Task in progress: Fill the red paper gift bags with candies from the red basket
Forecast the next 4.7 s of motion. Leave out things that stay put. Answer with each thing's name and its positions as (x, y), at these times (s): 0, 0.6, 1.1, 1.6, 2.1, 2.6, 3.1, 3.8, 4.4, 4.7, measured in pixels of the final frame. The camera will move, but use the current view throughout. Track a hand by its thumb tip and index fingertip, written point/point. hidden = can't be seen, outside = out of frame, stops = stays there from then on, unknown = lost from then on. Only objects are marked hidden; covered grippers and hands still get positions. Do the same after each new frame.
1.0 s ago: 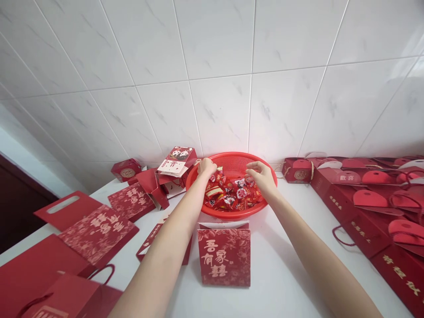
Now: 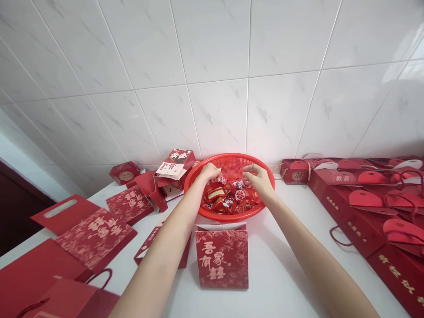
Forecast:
red floral paper gift bag: (223, 258) (223, 258) (223, 258) (223, 259) (218, 272) (215, 282) (216, 285) stops
bunch of red patterned candy packets: (242, 186) (239, 164) (231, 187) (237, 226) (232, 233) (230, 234) (230, 231) (233, 230) stops
small bunch of orange-red wrapped candies: (217, 174) (217, 175) (199, 205) (200, 217) (201, 230) (202, 241) (204, 239) (204, 235) hidden hidden
right hand: (243, 173)/(243, 171) (242, 159)/(244, 161) (230, 174)/(233, 178) (234, 227)/(228, 225) (228, 236)/(227, 237) (222, 236)/(225, 240) (221, 231)/(233, 234) (225, 231)/(234, 234) (224, 229)/(226, 229) (224, 226)/(231, 227)

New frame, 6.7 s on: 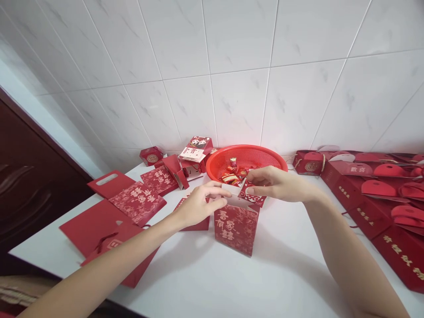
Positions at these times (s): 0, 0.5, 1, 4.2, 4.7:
red floral paper gift bag: (237, 226) (237, 230) (240, 215) hidden hidden
bunch of red patterned candy packets: (252, 193) (241, 203) hidden hidden hidden
few flat red candy packets: hidden hidden hidden (299, 200) (279, 201)
left hand: (227, 200)/(233, 200) (226, 211)/(238, 199) (228, 202)/(232, 190) (220, 220)/(227, 217) (216, 221)/(226, 216)
right hand: (246, 191)/(251, 194) (234, 195)/(233, 195) (249, 188)/(252, 182) (363, 190)/(377, 176) (275, 196)/(274, 186)

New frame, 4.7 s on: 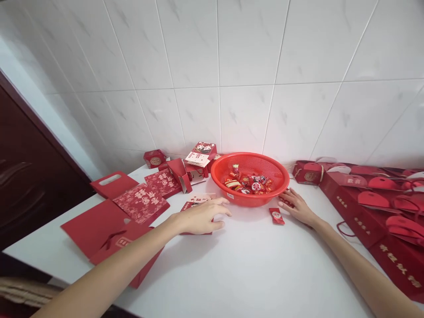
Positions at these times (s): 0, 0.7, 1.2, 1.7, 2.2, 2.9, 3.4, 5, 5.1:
cartoon wedding couple gift bag: (197, 212) (197, 212) (197, 212) (197, 215) (210, 215) (222, 209) (240, 231) (237, 233) (237, 233)
few flat red candy packets: (281, 208) (271, 225) (265, 164) (251, 187) hidden hidden hidden hidden hidden
left hand: (222, 224)/(231, 221) (216, 206)/(225, 203) (188, 200)/(190, 192) (212, 212)/(197, 193) (190, 248)/(216, 199) (192, 246)/(221, 185) (228, 209)/(235, 201) (223, 202)/(231, 199) (222, 194)/(230, 192)
right hand: (277, 203)/(275, 194) (267, 220)/(266, 225) (257, 162)/(259, 165) (244, 170)/(246, 168) (230, 184)/(230, 181) (246, 192)/(250, 187) (240, 196)/(237, 201) (253, 203)/(252, 209) (249, 202)/(251, 210)

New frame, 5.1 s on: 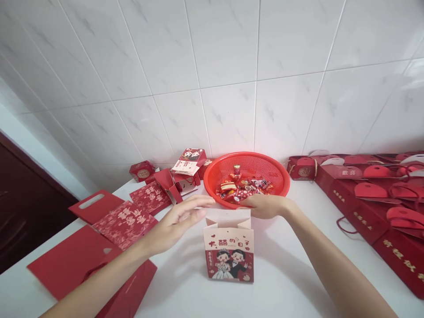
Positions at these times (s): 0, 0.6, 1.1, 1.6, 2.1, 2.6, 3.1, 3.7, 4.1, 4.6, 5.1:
red plastic basket: (246, 180) (244, 179) (242, 180) (237, 179) (237, 177) (237, 178) (236, 175) (239, 175) (242, 184) stops
handful of assorted wrapped candies: hidden hidden hidden hidden (243, 187) (245, 192) (243, 181) (239, 182) (238, 178) (239, 179) (244, 178)
left hand: (206, 209)/(217, 204) (240, 211)/(243, 183) (236, 186)/(235, 178) (232, 183)/(226, 163) (237, 191)/(242, 186) (249, 203)/(245, 195) (248, 186)/(248, 184) (243, 178)/(239, 180) (242, 179)/(238, 176) (248, 190)/(244, 174) (236, 176)/(241, 170)
right hand: (241, 210)/(245, 218) (250, 226)/(253, 229) (249, 228)/(241, 228) (235, 217)/(244, 218) (248, 198)/(243, 177) (247, 201)/(241, 191) (243, 182)/(244, 181) (245, 181)/(245, 175) (244, 178)/(247, 175) (238, 180)/(245, 179) (250, 168)/(257, 172)

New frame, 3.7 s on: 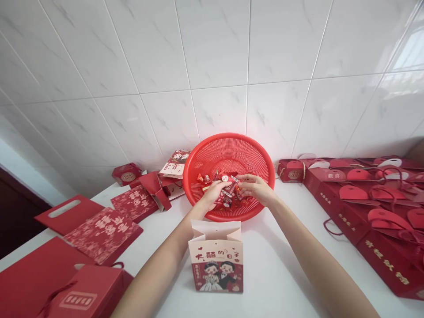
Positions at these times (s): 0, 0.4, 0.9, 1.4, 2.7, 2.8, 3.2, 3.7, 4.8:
cartoon wedding couple gift bag: (217, 261) (217, 261) (217, 261) (217, 261) (217, 261) (217, 261) (219, 262) (221, 257) (220, 245)
red plastic basket: (229, 179) (233, 189) stops
handful of assorted wrapped candies: (230, 186) (229, 182) (229, 183) (234, 182) (228, 187) (234, 186) (225, 216) (223, 216) hidden
left hand: (234, 182)/(230, 184) (233, 183)/(229, 179) (239, 194)/(235, 178) (227, 180)/(232, 174) (224, 163)/(222, 157) (209, 179)/(210, 178) (207, 230)/(213, 222) (208, 240)/(214, 215) (211, 228)/(214, 208)
right hand: (236, 185)/(237, 179) (235, 182)/(238, 179) (229, 184)/(236, 183) (240, 172)/(248, 176) (238, 184)/(237, 177) (243, 184)/(243, 177) (234, 214)/(231, 205) (224, 214)/(218, 205) (216, 209)/(208, 204)

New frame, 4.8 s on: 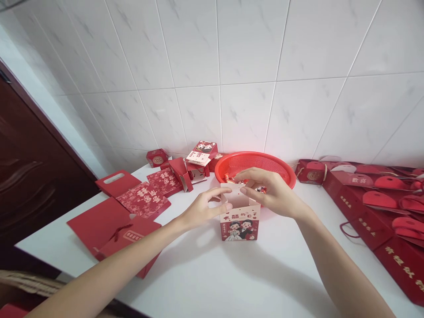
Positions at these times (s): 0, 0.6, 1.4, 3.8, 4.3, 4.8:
plain red gift bag with rope handles: (132, 242) (132, 242) (132, 242) (132, 242) (160, 246) (192, 244)
left hand: (233, 205)/(235, 191) (227, 205)/(232, 180) (228, 204)/(232, 207) (156, 208)/(163, 195) (172, 221)/(179, 208) (196, 209)/(194, 216)
right hand: (242, 187)/(234, 184) (249, 197)/(240, 181) (251, 199)/(257, 206) unknown

